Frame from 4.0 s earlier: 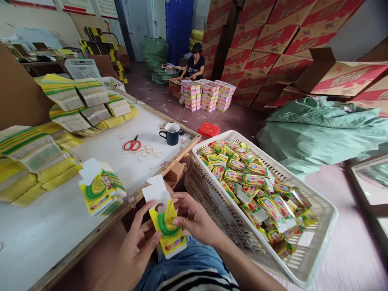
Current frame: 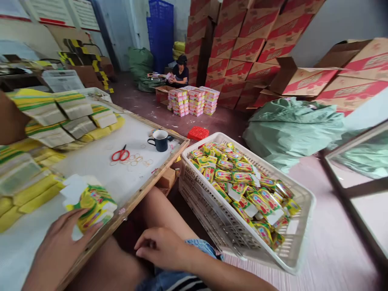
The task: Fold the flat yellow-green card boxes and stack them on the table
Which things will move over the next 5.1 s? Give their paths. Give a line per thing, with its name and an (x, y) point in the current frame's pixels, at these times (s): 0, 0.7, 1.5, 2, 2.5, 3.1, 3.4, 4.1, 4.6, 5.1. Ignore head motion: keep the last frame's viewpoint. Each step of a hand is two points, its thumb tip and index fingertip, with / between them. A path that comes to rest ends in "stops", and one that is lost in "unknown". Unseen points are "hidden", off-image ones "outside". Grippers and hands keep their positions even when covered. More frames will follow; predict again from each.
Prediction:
yellow-green card box: (90, 207) (130, 217) (134, 242) (142, 236) (155, 255) (158, 244) (156, 241) (265, 217) (265, 226) (265, 226)
yellow-green card box: hidden (77, 211) (77, 211) (77, 211) (77, 211) (77, 211) (77, 211) hidden hidden (148, 210)
left hand: (94, 218)/(89, 211) (106, 252)/(116, 241) (131, 237)/(139, 220) (139, 233)/(126, 215) (150, 248)/(141, 215) (156, 241)/(154, 214) (155, 235)/(152, 214) unknown
right hand: (139, 255)/(133, 253) (146, 216)/(137, 232) (144, 235)/(147, 234) (151, 230)/(150, 214) (156, 222)/(152, 218) (163, 230)/(159, 217) (162, 220)/(155, 210) (250, 189)/(247, 187) (213, 191)/(212, 192) (161, 208)/(157, 212)

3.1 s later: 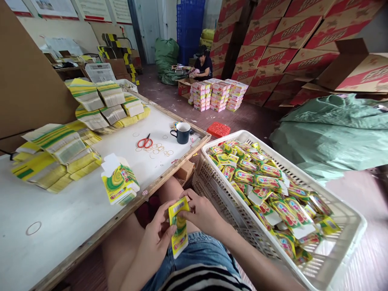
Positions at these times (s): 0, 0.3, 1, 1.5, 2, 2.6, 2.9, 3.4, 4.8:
yellow-green card box: (178, 226) (177, 223) (294, 227) (294, 236) stops
yellow-green card box: (115, 184) (115, 184) hidden hidden (174, 194) (170, 221) (171, 216) (172, 223) (185, 227)
right hand: (181, 215)/(179, 203) (182, 206)/(176, 196) (276, 193)/(272, 191) (233, 189)/(231, 190) (186, 194)/(180, 198) (174, 219)/(175, 215) (172, 212)/(178, 215) (177, 214)/(176, 201) (189, 215)/(185, 204)

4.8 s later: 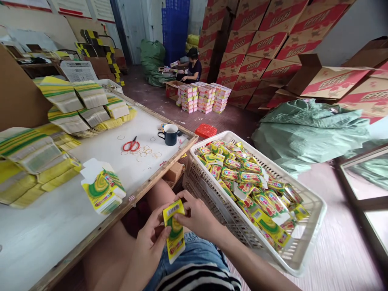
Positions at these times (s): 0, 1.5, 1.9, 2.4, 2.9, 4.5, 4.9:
yellow-green card box: (174, 230) hidden (229, 190) stops
yellow-green card box: (99, 189) (101, 187) (100, 186) (98, 185) (104, 202) (163, 214) (168, 214)
left hand: (170, 224)/(170, 205) (111, 200)/(107, 190) (116, 202)/(113, 193) (105, 203)/(100, 199) (92, 212)/(97, 198) (163, 212)/(162, 205) (163, 209)/(152, 191)
right hand: (178, 217)/(173, 206) (218, 174)/(217, 172) (165, 190)/(160, 190) (110, 193)/(111, 184) (121, 198)/(128, 196) (168, 203)/(166, 211) (173, 205)/(173, 189)

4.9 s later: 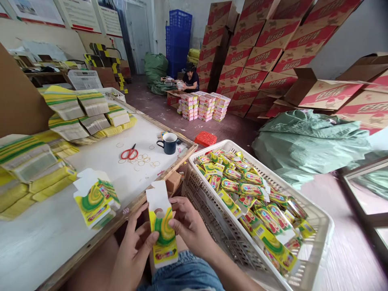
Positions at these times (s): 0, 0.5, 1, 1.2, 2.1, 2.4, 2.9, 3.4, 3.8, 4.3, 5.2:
yellow-green card box: (163, 233) (164, 252) (166, 240) (165, 239) (207, 155) (210, 157) stops
yellow-green card box: (93, 203) (93, 203) (93, 203) (93, 203) (88, 204) (92, 199) (90, 202) (108, 224) (113, 221) (120, 228) (129, 239)
left hand: (157, 227)/(147, 205) (160, 240)/(148, 214) (164, 236)/(164, 215) (162, 233)/(160, 213) (127, 208)/(111, 192) (110, 208)/(105, 196) (83, 211)/(86, 206) (94, 233)/(94, 219) (93, 224)/(99, 218) (109, 219)/(118, 209) (125, 224)/(131, 215)
right hand: (169, 223)/(169, 204) (169, 222)/(164, 211) (170, 231)/(165, 216) (170, 228)/(165, 214) (216, 159)/(213, 161) (204, 170)/(203, 169) (149, 192)/(147, 200) (112, 219)/(111, 219) (115, 222)/(114, 217) (129, 216)/(131, 214) (136, 224)/(135, 225)

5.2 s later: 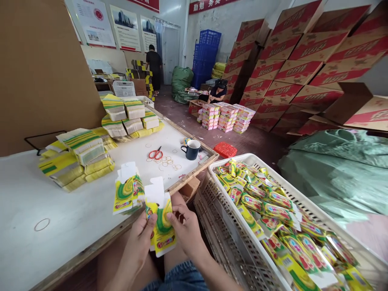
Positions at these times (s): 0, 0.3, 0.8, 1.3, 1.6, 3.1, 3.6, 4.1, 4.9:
yellow-green card box: (161, 225) (165, 220) (175, 245) (180, 236) (182, 239) (203, 232) hidden hidden hidden
yellow-green card box: (125, 193) (125, 193) (125, 193) (125, 193) (125, 193) (125, 193) (129, 191) (166, 202) (175, 236)
left hand: (158, 211)/(160, 205) (160, 216)/(146, 202) (167, 231)/(159, 208) (176, 232)/(177, 211) (176, 228)/(173, 208) (186, 220)/(189, 214) (133, 207)/(128, 194) (148, 229)/(156, 218) (170, 223)/(174, 211)
right hand: (166, 213)/(164, 215) (172, 213)/(171, 205) (178, 214)/(174, 222) (183, 228)/(178, 209) (183, 222)/(180, 220) (205, 209)/(201, 210) (247, 200)/(244, 200) (191, 202)/(181, 217) (179, 225)/(180, 224)

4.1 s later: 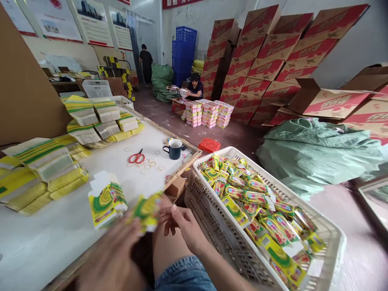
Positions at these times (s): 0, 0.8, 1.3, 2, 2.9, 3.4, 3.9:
yellow-green card box: (145, 210) (156, 246) (160, 238) (166, 250) (173, 242) (174, 241) (226, 174)
left hand: (127, 244)/(135, 230) (149, 233)/(155, 218) unknown
right hand: (171, 206)/(163, 223) (160, 233)/(163, 230) (161, 230)/(164, 232) (169, 226)/(166, 229) (179, 233)/(174, 218) (178, 222)/(176, 218) (224, 166)/(221, 165)

